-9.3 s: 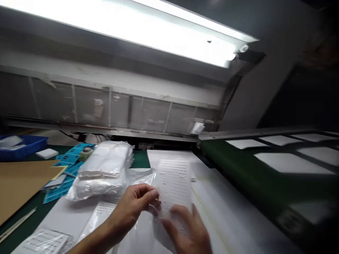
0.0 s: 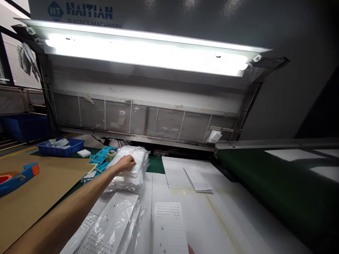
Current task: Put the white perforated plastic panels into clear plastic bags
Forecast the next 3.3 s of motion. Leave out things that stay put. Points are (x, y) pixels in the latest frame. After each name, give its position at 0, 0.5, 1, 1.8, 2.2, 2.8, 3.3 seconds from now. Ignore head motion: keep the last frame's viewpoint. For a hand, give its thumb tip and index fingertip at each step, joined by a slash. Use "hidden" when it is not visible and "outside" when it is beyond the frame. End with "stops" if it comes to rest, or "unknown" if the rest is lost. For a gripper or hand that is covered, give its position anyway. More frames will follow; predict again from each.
white perforated panel stack: hidden hidden (169, 208) (150, 157) (144, 173) (137, 157) (181, 195)
clear plastic bag: hidden hidden hidden hidden (128, 160) (129, 154) (159, 192)
left hand: (137, 164)/(134, 166) (136, 163)/(133, 164) (137, 163)/(134, 165) (132, 151)/(132, 156) (135, 157)/(132, 161) (135, 134)/(137, 137) (176, 190)/(173, 192)

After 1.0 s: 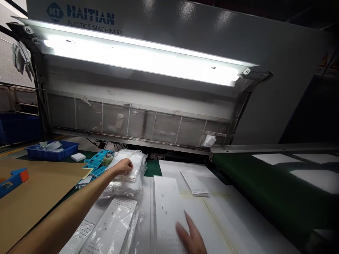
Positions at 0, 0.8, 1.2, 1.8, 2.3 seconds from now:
white perforated panel stack: (169, 213) (150, 162) (143, 178) (135, 161) (181, 200)
clear plastic bag: hidden hidden (126, 165) (130, 159) (160, 197)
left hand: (135, 167)/(132, 170) (131, 156)/(130, 160) (134, 161)/(130, 165) (136, 139)/(137, 142) (177, 195)/(174, 197)
right hand: (176, 207)/(178, 201) (153, 161)/(154, 158) (149, 174)/(151, 172) (137, 160)/(138, 158) (183, 213)/(183, 211)

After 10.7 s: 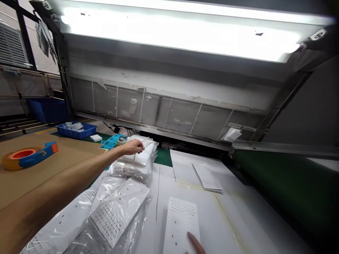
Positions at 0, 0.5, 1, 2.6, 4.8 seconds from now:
white perforated panel stack: hidden hidden (195, 210) (208, 240) (120, 198)
clear plastic bag: hidden (142, 155) (174, 191) (208, 233) (122, 195)
left hand: (146, 149)/(142, 152) (150, 152)/(149, 154) (200, 208)/(192, 212) (191, 206)/(187, 187) (122, 195)/(127, 181)

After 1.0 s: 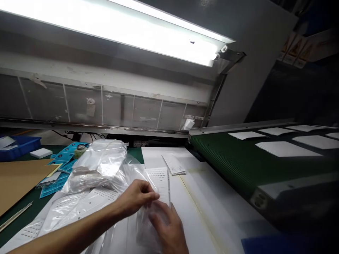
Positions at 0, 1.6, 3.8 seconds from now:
white perforated panel stack: (157, 198) (167, 219) (72, 218)
clear plastic bag: (137, 187) (168, 213) (74, 214)
left hand: (159, 194)/(154, 201) (151, 196)/(150, 179) (72, 213)/(84, 194)
right hand: (155, 210)/(156, 202) (176, 233)/(190, 213) unknown

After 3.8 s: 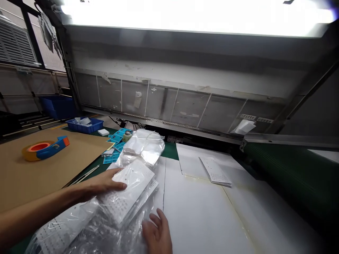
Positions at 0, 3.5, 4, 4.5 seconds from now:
white perforated plastic panel: hidden outside (242, 158) (169, 164)
white perforated plastic panel: (326, 155) (326, 155) outside (286, 118)
left hand: (129, 186)/(134, 173) (232, 167)/(227, 176) unknown

